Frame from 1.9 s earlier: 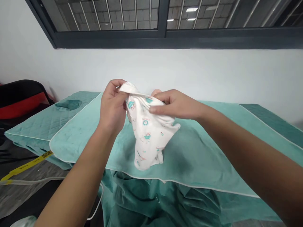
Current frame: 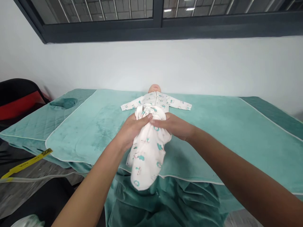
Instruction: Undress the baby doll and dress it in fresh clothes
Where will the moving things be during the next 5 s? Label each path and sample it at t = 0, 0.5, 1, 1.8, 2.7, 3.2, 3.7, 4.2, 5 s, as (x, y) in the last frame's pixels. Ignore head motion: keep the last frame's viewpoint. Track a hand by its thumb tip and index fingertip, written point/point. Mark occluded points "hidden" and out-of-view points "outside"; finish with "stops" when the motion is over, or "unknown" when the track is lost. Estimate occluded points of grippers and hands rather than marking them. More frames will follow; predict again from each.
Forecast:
white patterned baby pants: (149, 146) (142, 137) (150, 139) (150, 146) (159, 146) (158, 133) (156, 134) (155, 137) (157, 133)
baby doll: (155, 101) (155, 101) (155, 101) (155, 101) (160, 111) (160, 108) stops
left hand: (154, 116)/(156, 112) (146, 117)/(144, 115) (147, 119)/(151, 119) (152, 137)/(153, 131) (166, 138)/(168, 132) (157, 119)/(158, 117) (152, 120)/(149, 121) (160, 115)/(158, 117) (158, 127)/(158, 125)
right hand: (151, 122)/(149, 126) (144, 134)/(142, 134) (154, 120)/(148, 123) (153, 145)/(150, 139) unknown

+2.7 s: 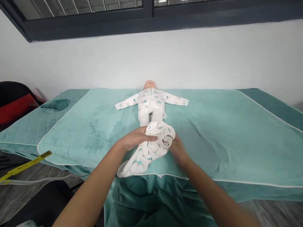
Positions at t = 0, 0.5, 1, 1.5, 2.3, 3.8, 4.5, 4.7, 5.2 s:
white patterned baby pants: (149, 148) (149, 134) (147, 135) (144, 139) (148, 135) (149, 146) (150, 146) (150, 142) (146, 138)
left hand: (159, 138)/(162, 131) (151, 118)/(152, 115) (144, 120)/(142, 120) (152, 114)/(150, 115) (151, 126)/(152, 124) (143, 140)/(142, 135) (143, 143)/(143, 138) (141, 138)/(140, 135) (136, 127)/(134, 124)

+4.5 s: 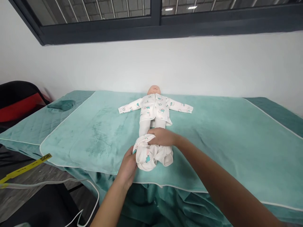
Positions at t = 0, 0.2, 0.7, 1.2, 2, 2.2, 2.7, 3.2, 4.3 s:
white patterned baby pants: (152, 153) (152, 149) (148, 144) (147, 143) (150, 142) (151, 141) (153, 141) (153, 141) (154, 138)
left hand: (145, 150)/(145, 144) (143, 145)/(142, 141) (139, 133)/(137, 129) (140, 135)/(139, 127) (140, 137)/(139, 131) (140, 138)/(139, 131) (150, 124)/(149, 117) unknown
right hand: (149, 143)/(150, 142) (151, 145)/(151, 141) (148, 139)/(150, 138) (149, 136)/(151, 138) (149, 136)/(152, 136) (151, 132)/(156, 130) (156, 119)/(156, 116) (187, 120)/(190, 122) (165, 121)/(169, 125)

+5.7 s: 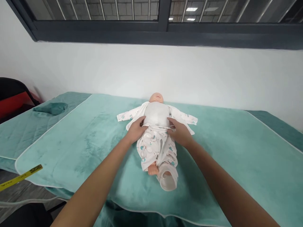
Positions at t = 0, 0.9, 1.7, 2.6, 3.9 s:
white patterned baby pants: (158, 151) (159, 144) (161, 143) (163, 145) (159, 144)
baby doll: (157, 124) (157, 119) (158, 120) (158, 119) (157, 117)
right hand: (168, 131)/(167, 119) (165, 110)/(165, 112) (163, 107)/(165, 110) (171, 122)/(171, 121) (169, 120)/(174, 121)

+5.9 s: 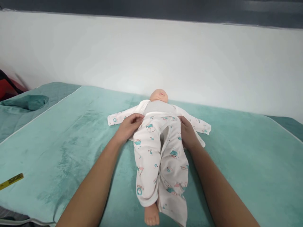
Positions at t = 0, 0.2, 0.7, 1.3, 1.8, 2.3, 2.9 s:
white patterned baby pants: (160, 161) (160, 161) (160, 155) (160, 153) (158, 152) (159, 152) (166, 154)
left hand: (144, 121)/(145, 120) (146, 117)/(146, 117) (143, 105)/(143, 108) (147, 107)/(147, 108) (143, 109)/(146, 105) (141, 116)/(145, 113) (146, 124)/(146, 124)

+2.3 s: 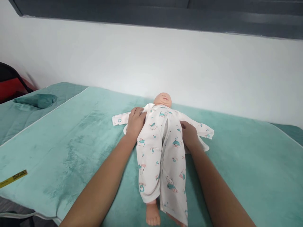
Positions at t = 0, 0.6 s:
white patterned baby pants: (161, 154) (169, 157)
left hand: (145, 119)/(149, 115) (150, 126)/(150, 126)

